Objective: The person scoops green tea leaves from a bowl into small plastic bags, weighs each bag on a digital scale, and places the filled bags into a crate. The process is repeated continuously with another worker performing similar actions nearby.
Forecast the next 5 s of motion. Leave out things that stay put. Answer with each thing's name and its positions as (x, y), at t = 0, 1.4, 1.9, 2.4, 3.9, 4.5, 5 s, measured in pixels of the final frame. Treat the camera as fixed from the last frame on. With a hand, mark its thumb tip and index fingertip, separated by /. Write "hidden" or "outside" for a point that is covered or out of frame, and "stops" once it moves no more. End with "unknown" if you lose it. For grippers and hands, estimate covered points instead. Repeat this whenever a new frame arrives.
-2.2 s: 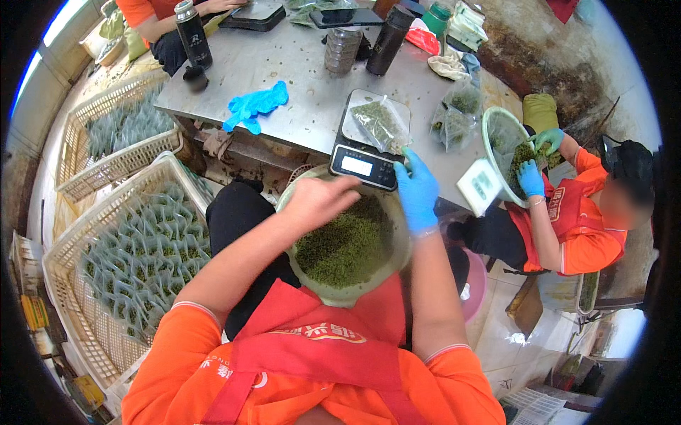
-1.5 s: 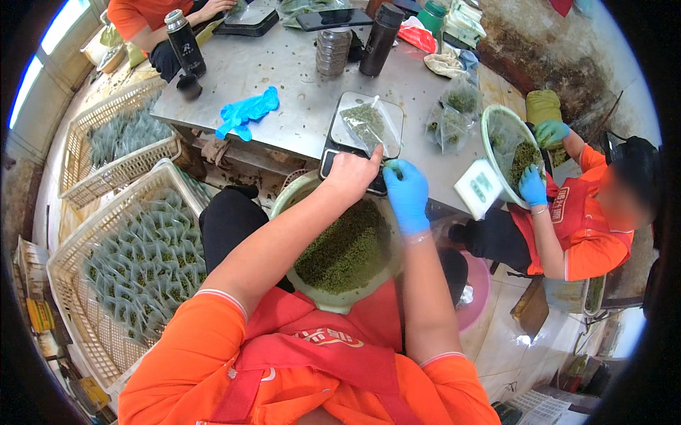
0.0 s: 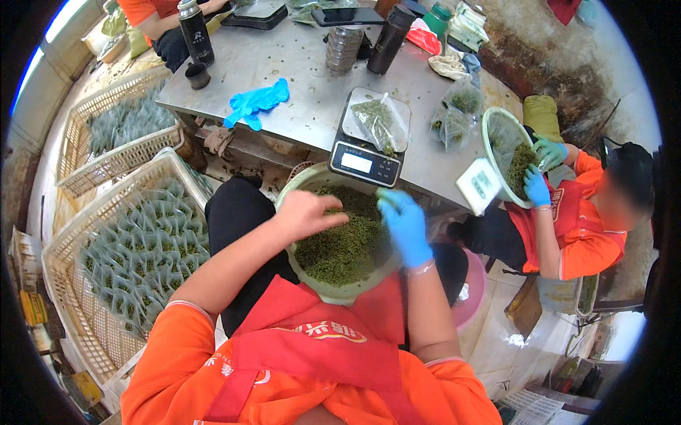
small clear bag of green leaves: (379, 124) (327, 149) (309, 146) (307, 144) hidden hidden hidden
small clear bag of green leaves: (451, 127) (451, 127) (451, 127) (423, 106) (375, 124) stops
left hand: (344, 214)/(334, 206) (314, 171)/(313, 139) (316, 160)/(299, 137) (312, 151)/(296, 138) (332, 251)/(335, 226) (336, 242)/(338, 230) (336, 238)/(339, 232)
right hand: (379, 205)/(380, 195) (323, 170)/(320, 162) (443, 143)/(446, 125) (436, 124)/(434, 103) (339, 243)/(337, 241) (382, 158)/(384, 134) (384, 164)/(382, 148)

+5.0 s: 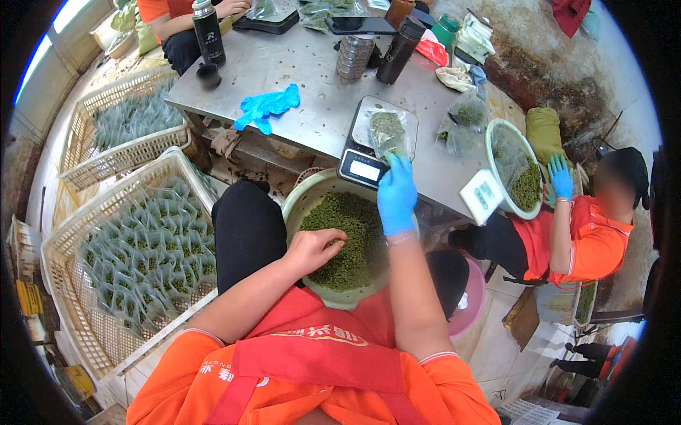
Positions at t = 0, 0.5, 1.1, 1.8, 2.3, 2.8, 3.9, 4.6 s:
small clear bag of green leaves: (387, 133) (386, 133) (386, 133) (340, 154) (332, 155) (324, 159) (212, 171) (118, 311)
left hand: (342, 243)/(344, 237) (349, 236)/(355, 229) (346, 234)/(348, 231) (323, 174)/(322, 151) (319, 174)/(324, 146) (321, 175)/(316, 145) (210, 176)/(209, 163) (129, 311)/(122, 310)
right hand: (390, 172)/(389, 156) (359, 230)/(361, 221) (387, 196)/(389, 179) (338, 172)/(335, 167) (329, 176)/(327, 172) (360, 179)/(352, 161) (411, 174)/(411, 157) (335, 257)/(334, 243)

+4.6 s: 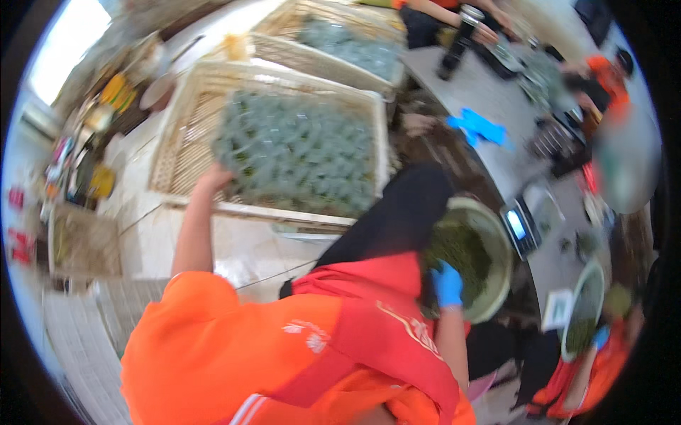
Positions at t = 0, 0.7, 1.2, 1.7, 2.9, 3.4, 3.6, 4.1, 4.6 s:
left hand: (233, 171)/(224, 165) (440, 266)/(458, 251) (452, 251)/(453, 248) (474, 252)/(477, 246) (481, 259)/(496, 247) (480, 256)/(488, 247) (489, 252)/(495, 241) (488, 254)/(490, 251) (484, 257)/(485, 254)
right hand: (434, 272)/(440, 262) (451, 263)/(450, 258) (472, 257)/(473, 252) (525, 244)/(542, 228) (513, 262)/(523, 253) (519, 252)/(534, 253) (518, 251)/(521, 252) (532, 256)/(534, 256) (529, 242)/(537, 242)

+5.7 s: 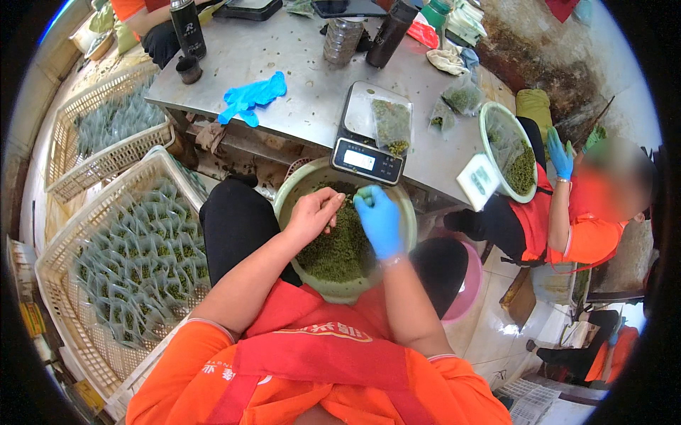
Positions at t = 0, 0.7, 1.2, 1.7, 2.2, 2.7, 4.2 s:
left hand: (342, 198)/(340, 206) (353, 205)/(356, 173) (374, 162)/(389, 129) (354, 220)/(362, 204) (346, 229)/(344, 227) (370, 209)/(381, 178) (352, 225)/(347, 226)
right hand: (358, 196)/(363, 193) (389, 160)/(396, 150) (399, 162)/(404, 164) (371, 215)/(369, 207) (361, 212)/(362, 209) (396, 160)/(398, 160) (376, 210)/(372, 204)

